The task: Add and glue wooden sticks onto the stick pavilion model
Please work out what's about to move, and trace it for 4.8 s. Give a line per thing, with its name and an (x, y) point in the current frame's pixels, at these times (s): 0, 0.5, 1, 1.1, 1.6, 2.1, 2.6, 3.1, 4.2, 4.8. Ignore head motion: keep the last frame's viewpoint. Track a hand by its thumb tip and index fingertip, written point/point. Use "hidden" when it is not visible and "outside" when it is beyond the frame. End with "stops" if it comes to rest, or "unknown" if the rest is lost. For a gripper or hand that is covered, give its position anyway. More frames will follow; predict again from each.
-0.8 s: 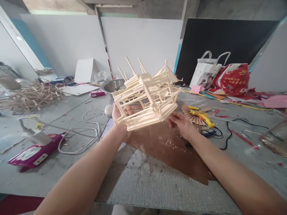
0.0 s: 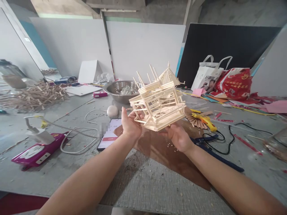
roofless hexagonal stick pavilion model: (158, 105) (160, 110) (162, 111) (162, 112) (159, 113) (158, 111) (155, 111) (159, 114) (159, 115) (159, 117)
left hand: (123, 108)/(138, 114) (136, 109)/(147, 116) (156, 127)/(160, 119) (156, 135)/(160, 126) (151, 130)/(160, 125) (150, 128)/(159, 124) (148, 130)/(153, 129) (155, 132)/(158, 131) (155, 134)/(161, 129) (155, 136)/(162, 130)
right hand: (171, 126)/(167, 122) (175, 119)/(166, 117) (179, 120)/(171, 120) (178, 120)/(170, 120) (176, 120)/(169, 122) (176, 119)/(178, 131) (165, 127)/(163, 124) (161, 129)/(160, 134) (173, 116)/(170, 115) (172, 116)/(172, 119)

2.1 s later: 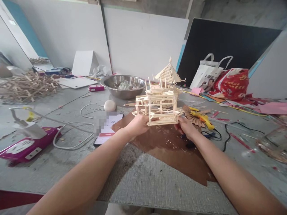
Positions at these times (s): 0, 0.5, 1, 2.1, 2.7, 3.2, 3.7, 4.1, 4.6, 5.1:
roofless hexagonal stick pavilion model: (157, 107) (155, 108) (159, 110) (159, 112) (159, 114) (160, 115) (161, 116) (163, 117) (162, 119) (163, 117)
left hand: (149, 125)/(158, 121) (147, 127)/(152, 126) (154, 129)/(157, 128) (153, 131)/(160, 126) (154, 133)/(161, 127) (154, 132)/(161, 128) (156, 133)/(162, 130) (161, 135)/(163, 132) (162, 137)/(163, 135) (160, 135)/(164, 131)
right hand: (175, 116)/(177, 129) (165, 124)/(163, 121) (160, 126)/(159, 131) (174, 113)/(170, 112) (172, 113)/(172, 116) (253, 96)/(245, 102) (281, 85)/(277, 90) (178, 111)/(176, 111) (174, 111)/(174, 115) (249, 88)/(245, 105)

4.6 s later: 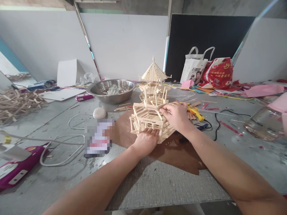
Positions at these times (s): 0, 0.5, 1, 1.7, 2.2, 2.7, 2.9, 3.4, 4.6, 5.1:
roofless hexagonal stick pavilion model: (153, 119) (154, 117) (148, 113) (150, 115) (150, 115) (150, 115) (150, 115) hidden (148, 112) (145, 109)
left hand: (155, 137)/(156, 135) (152, 136)/(156, 130) (149, 132)/(152, 131) (152, 134)/(155, 131) (151, 133)/(154, 130) stops
right hand: (161, 110)/(163, 114) (216, 80)/(217, 97) (161, 112)/(161, 119) (154, 119)/(154, 122) (161, 112)/(161, 116) (286, 61)/(278, 84) (185, 98)/(184, 103) (162, 110)/(162, 116) (246, 86)/(254, 105) (167, 116)/(172, 115)

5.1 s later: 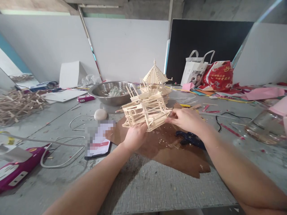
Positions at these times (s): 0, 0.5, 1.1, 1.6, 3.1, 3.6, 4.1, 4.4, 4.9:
roofless hexagonal stick pavilion model: (146, 110) (143, 108) (142, 107) (140, 104) (153, 113) (153, 114) (153, 115) (153, 115) (155, 110)
left hand: (143, 131)/(149, 129) (141, 127)/(145, 124) (141, 126)/(144, 123) (144, 120)/(140, 125) (138, 115)/(139, 119) (142, 120)/(144, 118) (143, 121)/(145, 120) (143, 120)/(143, 122) (126, 110)/(127, 120)

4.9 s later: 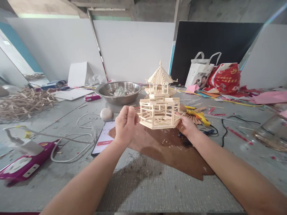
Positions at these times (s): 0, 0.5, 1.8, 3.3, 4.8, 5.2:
roofless hexagonal stick pavilion model: (160, 110) (159, 113) (158, 116) (162, 114) (161, 117) (170, 107)
left hand: (133, 109)/(134, 119) (142, 113)/(142, 115) (140, 117)/(141, 120) (106, 101)/(106, 109) (131, 107)/(132, 111) (124, 106)/(120, 115)
right hand: (175, 114)/(175, 114) (175, 114)/(174, 113) (174, 114)/(173, 113) (178, 112)/(175, 112) (176, 113)/(173, 113) (183, 109)/(182, 107)

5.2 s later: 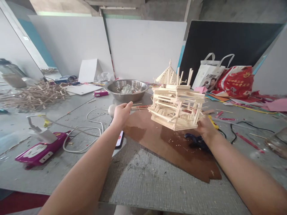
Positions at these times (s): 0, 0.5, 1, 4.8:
roofless hexagonal stick pavilion model: (177, 107) (181, 104) (182, 105) (174, 126)
left hand: (132, 103)/(128, 112) (151, 112)/(152, 112) (150, 110)/(147, 115) unknown
right hand: (192, 110)/(190, 108) (195, 109)/(193, 107) (196, 110)/(195, 107) (185, 115)/(178, 114)

